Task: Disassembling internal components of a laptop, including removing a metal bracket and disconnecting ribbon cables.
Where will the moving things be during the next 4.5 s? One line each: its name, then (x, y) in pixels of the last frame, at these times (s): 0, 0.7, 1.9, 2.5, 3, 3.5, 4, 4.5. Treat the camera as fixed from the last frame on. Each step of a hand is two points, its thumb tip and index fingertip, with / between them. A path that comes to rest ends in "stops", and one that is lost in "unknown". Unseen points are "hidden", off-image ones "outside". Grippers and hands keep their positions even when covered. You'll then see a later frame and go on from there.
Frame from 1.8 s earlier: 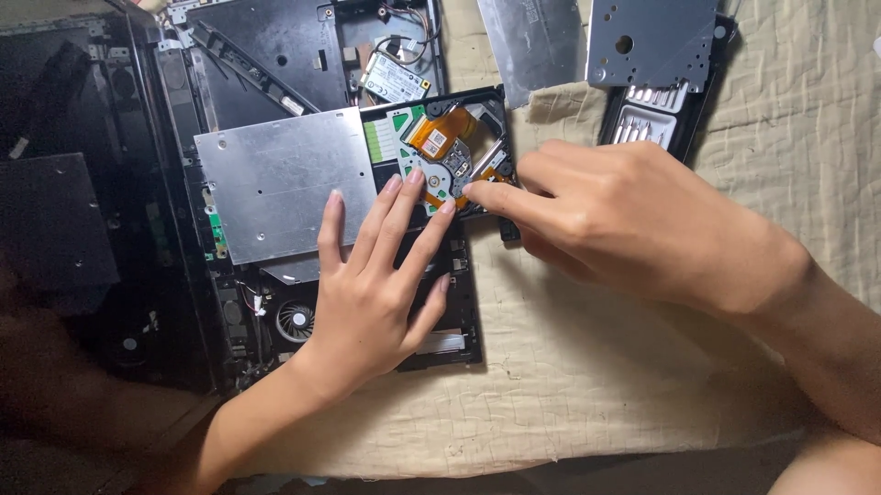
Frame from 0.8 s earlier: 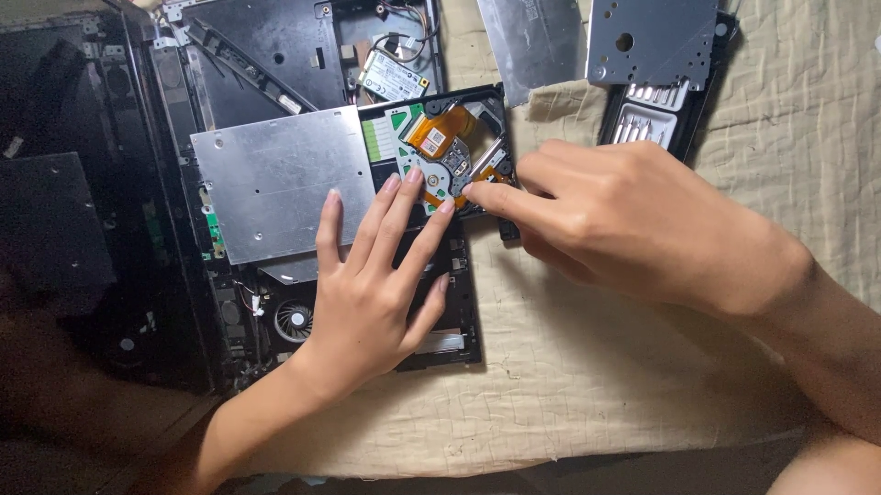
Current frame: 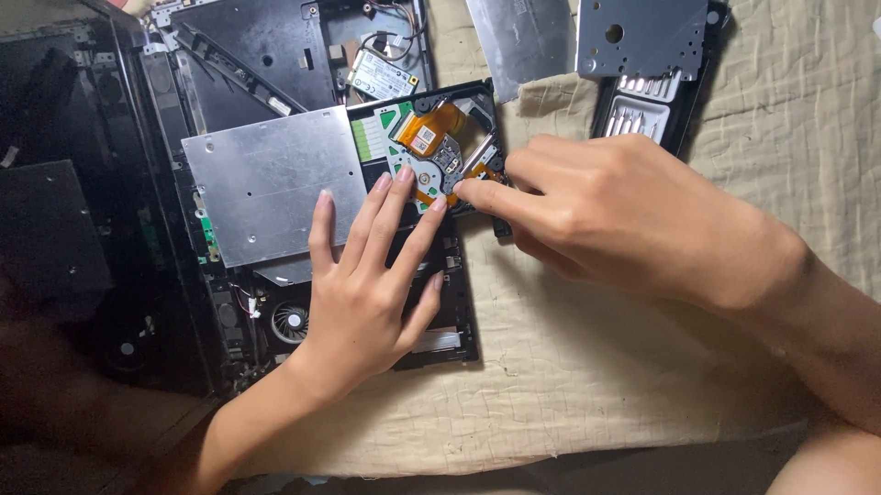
right hand: (517, 203)/(470, 187) (511, 198)/(467, 188) (521, 199)/(467, 181) (513, 198)/(488, 200) (519, 196)/(485, 199) (521, 196)/(486, 194) (522, 199)/(468, 185) (524, 204)/(469, 165)

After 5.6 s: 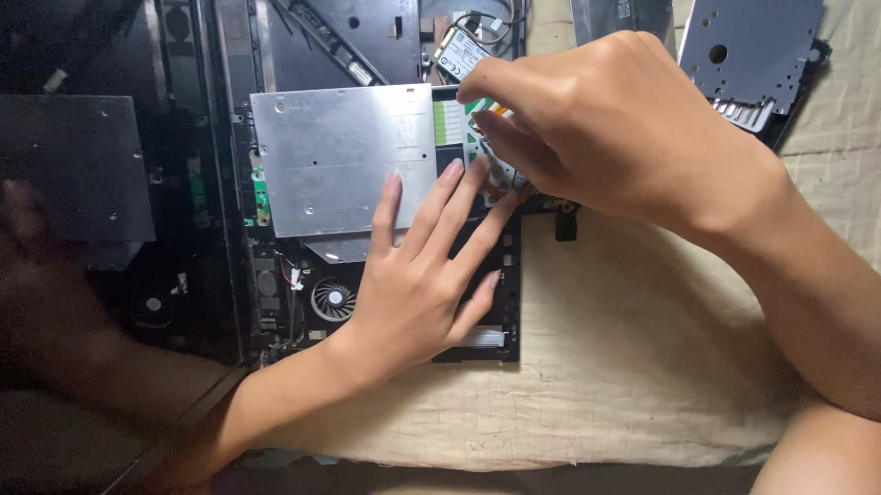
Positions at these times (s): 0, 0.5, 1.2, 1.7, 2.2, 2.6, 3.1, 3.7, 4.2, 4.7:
right hand: (487, 116)/(498, 106) (488, 55)/(498, 46) (475, 71)/(472, 56) (490, 76)/(469, 43) (487, 70)/(483, 60) (496, 72)/(458, 49) (504, 76)/(459, 51) (502, 86)/(462, 60) (502, 84)/(458, 60) (499, 85)/(438, 48)

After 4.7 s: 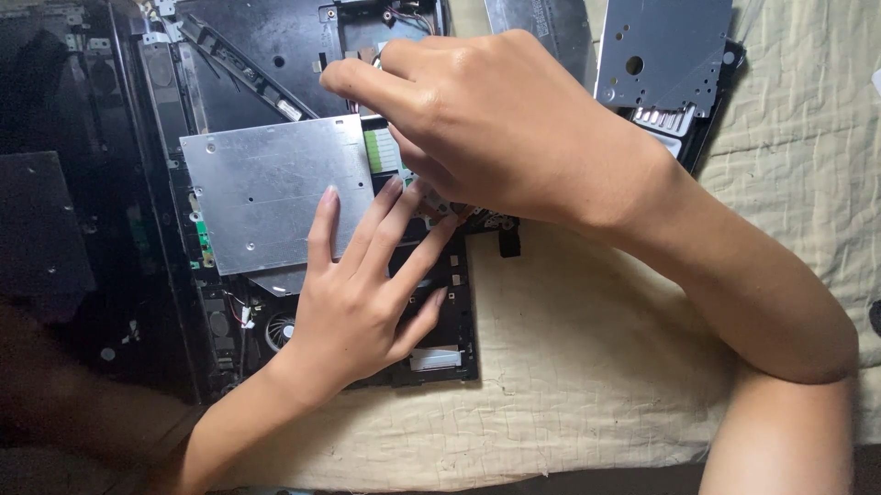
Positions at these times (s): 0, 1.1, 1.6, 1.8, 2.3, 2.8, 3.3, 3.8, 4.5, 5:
right hand: (420, 113)/(349, 86) (426, 112)/(364, 89) (428, 112)/(371, 94) (430, 117)/(375, 96) (429, 118)/(384, 101) (428, 120)/(384, 102) (426, 120)/(387, 104) (414, 95)/(430, 121) (396, 102)/(372, 95) (406, 110)/(326, 64)

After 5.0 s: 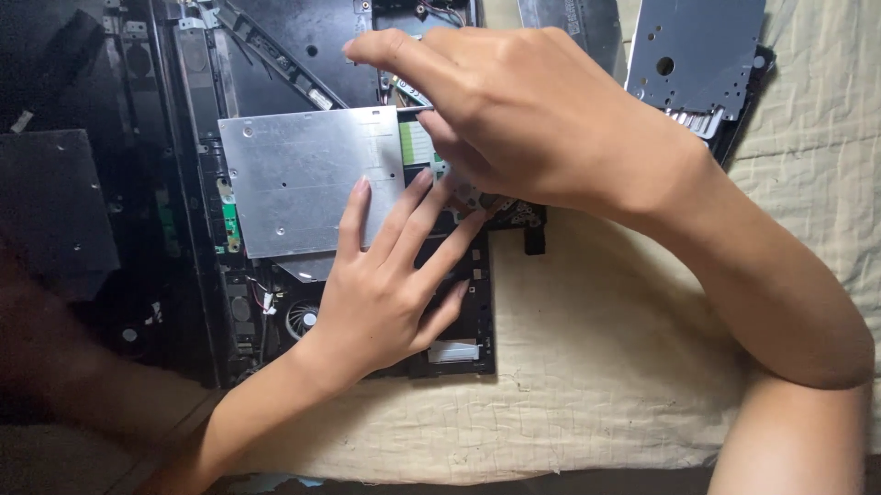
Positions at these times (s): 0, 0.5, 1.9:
right hand: (438, 100)/(365, 50) (456, 122)/(378, 78) (441, 120)/(380, 81)

